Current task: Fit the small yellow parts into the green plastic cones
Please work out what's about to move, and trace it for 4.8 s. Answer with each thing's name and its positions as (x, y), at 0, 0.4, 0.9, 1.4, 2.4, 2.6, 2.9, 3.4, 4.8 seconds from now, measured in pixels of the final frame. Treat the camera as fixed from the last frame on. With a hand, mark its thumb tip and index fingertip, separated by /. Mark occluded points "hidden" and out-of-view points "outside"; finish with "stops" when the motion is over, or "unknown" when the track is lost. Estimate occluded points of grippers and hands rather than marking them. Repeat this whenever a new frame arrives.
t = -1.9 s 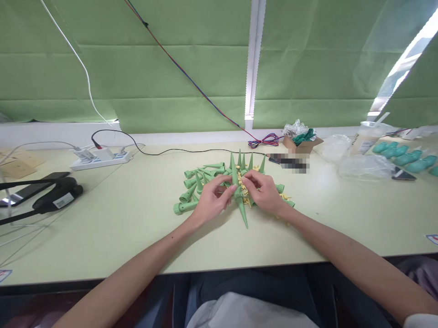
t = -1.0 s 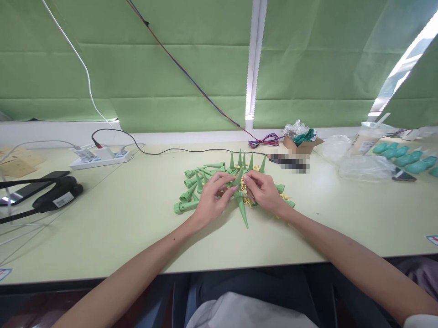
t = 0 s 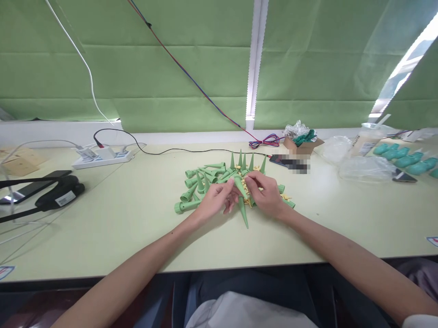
left hand: (237, 179)/(241, 201) (240, 185)/(234, 199) (243, 190)/(233, 193) (239, 191)/(237, 192) (236, 189)/(236, 189) (236, 179)/(235, 190) (234, 177)/(235, 193) (236, 181)/(237, 193) (239, 187)/(237, 182)

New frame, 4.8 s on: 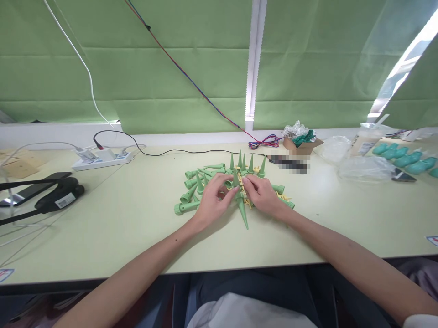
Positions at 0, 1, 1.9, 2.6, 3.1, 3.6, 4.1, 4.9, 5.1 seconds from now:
green plastic cone: (236, 181) (237, 193) (237, 183) (237, 181) (235, 181) (234, 187) (236, 184) stops
left hand: (238, 187)/(236, 183) (236, 181)/(233, 201) (243, 194)/(231, 194) (238, 190)/(233, 187) (235, 183)/(232, 188) (231, 177)/(234, 202) (238, 185)/(236, 197) (237, 188)/(238, 177) (234, 185)/(230, 178)
right hand: (243, 178)/(253, 191) (243, 181)/(245, 191) (245, 179)/(252, 193) (246, 179)/(251, 193) (245, 179)/(249, 190) (242, 183)/(244, 192) (244, 181)/(247, 190) (244, 179)/(255, 191) (245, 177)/(254, 189)

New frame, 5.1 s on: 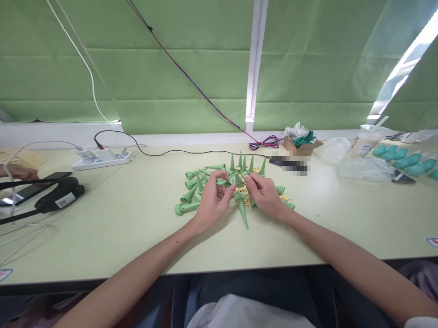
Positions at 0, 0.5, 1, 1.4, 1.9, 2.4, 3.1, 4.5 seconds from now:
green plastic cone: (238, 181) (235, 188) (236, 193) (237, 194) (239, 189) (237, 183) (237, 180) (238, 191)
left hand: (235, 185)/(230, 178) (235, 180)/(235, 202) (236, 182)/(235, 198) (238, 184)/(235, 197) (241, 190)/(234, 196) (243, 195)/(233, 196) (240, 190)/(233, 192) (236, 183)/(239, 198)
right hand: (245, 177)/(254, 190) (242, 182)/(247, 192) (242, 182)/(245, 191) (243, 182)/(246, 192) (245, 181)/(251, 192) (245, 180)/(253, 195) (246, 179)/(251, 194) (243, 183)/(246, 193)

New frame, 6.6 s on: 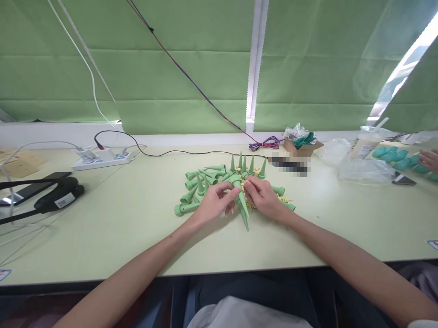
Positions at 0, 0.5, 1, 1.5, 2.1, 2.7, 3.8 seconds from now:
green plastic cone: (240, 193) (238, 185) (240, 176) (235, 190) (237, 190) (235, 181) (238, 187)
left hand: (242, 188)/(236, 199) (243, 194)/(234, 195) (241, 189)/(235, 191) (235, 179)/(238, 201) (235, 181)/(236, 193) (239, 186)/(236, 184) (240, 193)/(237, 196)

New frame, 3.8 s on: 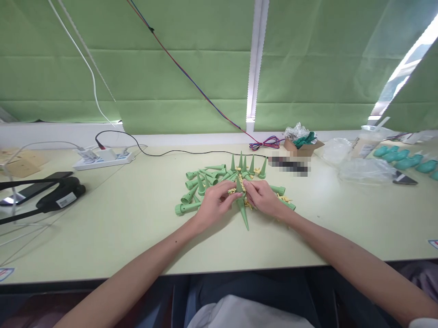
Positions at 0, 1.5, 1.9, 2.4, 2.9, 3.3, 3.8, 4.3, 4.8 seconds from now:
left hand: (240, 192)/(237, 196) (242, 192)/(238, 198) (239, 185)/(237, 192) stops
right hand: (242, 180)/(253, 200) (241, 185)/(251, 201) (240, 186)/(252, 197) (240, 189)/(252, 198) (236, 194)/(249, 198) (234, 198)/(247, 202) (234, 199)/(243, 204) (230, 201)/(247, 204) (230, 201)/(249, 205)

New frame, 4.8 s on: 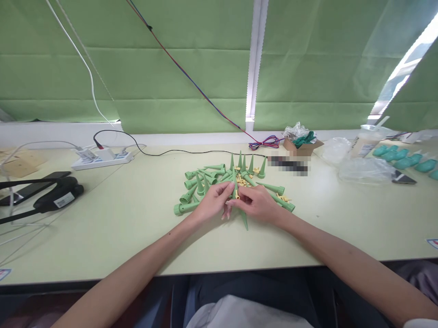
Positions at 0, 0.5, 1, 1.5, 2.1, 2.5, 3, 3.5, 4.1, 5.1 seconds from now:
left hand: (238, 184)/(236, 198) (237, 184)/(230, 191) (236, 199)/(235, 191) (233, 200)/(233, 205) (235, 193)/(235, 199) (236, 195)/(236, 201) (236, 195)/(236, 201) (234, 192)/(235, 197) (234, 193)/(236, 198) (236, 190)/(235, 194)
right hand: (229, 201)/(248, 205) (239, 185)/(253, 195) (246, 179)/(246, 183) (245, 187)/(239, 187) (244, 189)/(240, 191) (244, 192)/(242, 194) (243, 189)/(244, 195) (243, 190)/(243, 193) (250, 194)/(244, 194) (247, 190)/(246, 191)

